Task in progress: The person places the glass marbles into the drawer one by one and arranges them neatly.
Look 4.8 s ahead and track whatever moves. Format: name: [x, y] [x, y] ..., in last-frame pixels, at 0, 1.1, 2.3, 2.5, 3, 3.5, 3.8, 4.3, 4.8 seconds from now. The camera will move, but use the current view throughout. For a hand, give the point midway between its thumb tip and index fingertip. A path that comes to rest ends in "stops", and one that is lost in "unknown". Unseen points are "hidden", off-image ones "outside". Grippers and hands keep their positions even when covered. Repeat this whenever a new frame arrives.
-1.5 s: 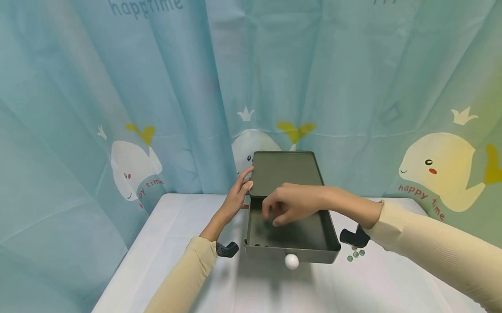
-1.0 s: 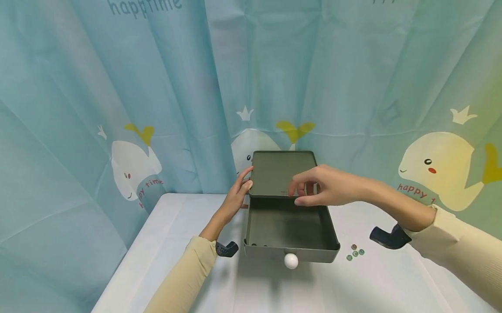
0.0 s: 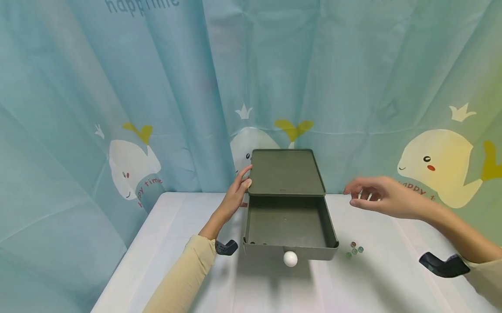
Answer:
blue-green glass marble: [360, 250] [360, 250] [360, 248] [359, 248] [359, 249] [360, 249] [360, 249] [365, 225] [369, 196]
right hand: [350, 202] [360, 245] [361, 251] [361, 251] [361, 251] [361, 251] [361, 250] [366, 227] [371, 200]

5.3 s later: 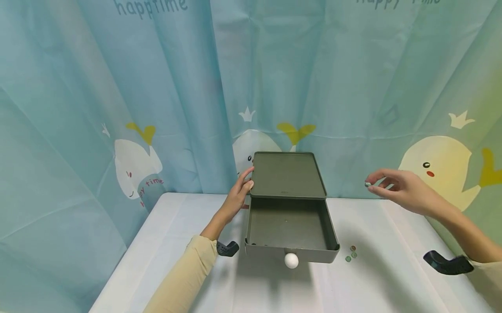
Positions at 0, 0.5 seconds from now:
blue-green glass marble: [367, 184] [346, 176]
right hand: [369, 189] [348, 181]

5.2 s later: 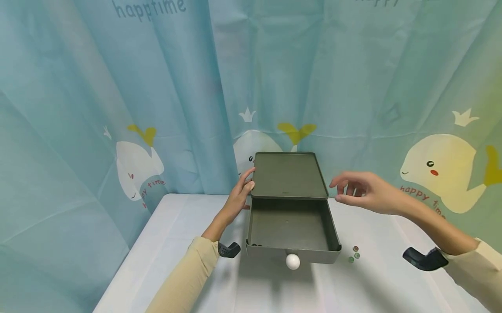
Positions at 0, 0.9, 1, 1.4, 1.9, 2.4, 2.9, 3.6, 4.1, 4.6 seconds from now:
red-brown glass marble: [355, 249] [355, 249] [355, 249] [355, 249] [355, 249] [355, 247] [356, 247] [356, 248] [360, 234] [365, 211]
right hand: [335, 196] [352, 231] [353, 236] [356, 245] [357, 249] [357, 249] [357, 249] [357, 250] [362, 237] [365, 216]

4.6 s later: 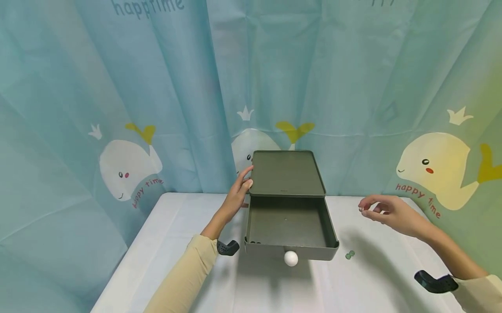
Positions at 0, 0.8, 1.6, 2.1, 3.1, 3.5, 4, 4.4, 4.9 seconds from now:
red-brown glass marble: [361, 209] [350, 189] [296, 198] [273, 211] [282, 232] [283, 232] [283, 242] hidden hidden
right hand: [362, 214] [352, 194] [298, 202] [273, 218] [283, 235] [284, 235] [285, 226] [300, 205] [329, 198]

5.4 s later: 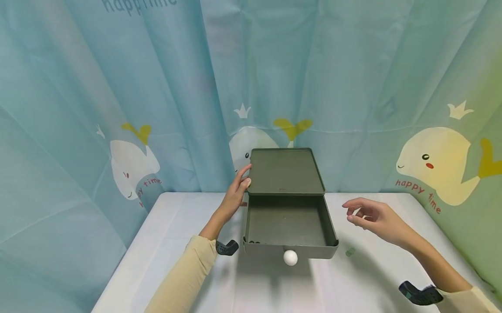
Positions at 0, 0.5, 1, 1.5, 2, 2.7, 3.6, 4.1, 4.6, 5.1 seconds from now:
green glass marble: [352, 250] [352, 250] [352, 250] [351, 250] [352, 250] [355, 246] [356, 190] [317, 183] [283, 204] [277, 219]
right hand: [347, 215] [352, 239] [352, 250] [353, 252] [353, 252] [357, 249] [358, 194] [320, 185] [285, 206] [278, 221]

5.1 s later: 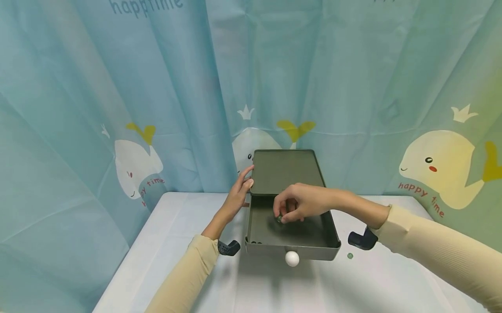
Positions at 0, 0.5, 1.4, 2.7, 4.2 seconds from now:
green glass marble: [279, 219] [281, 227] [276, 240] stops
right hand: [281, 222] [282, 229] [283, 225] [348, 214] [350, 257]

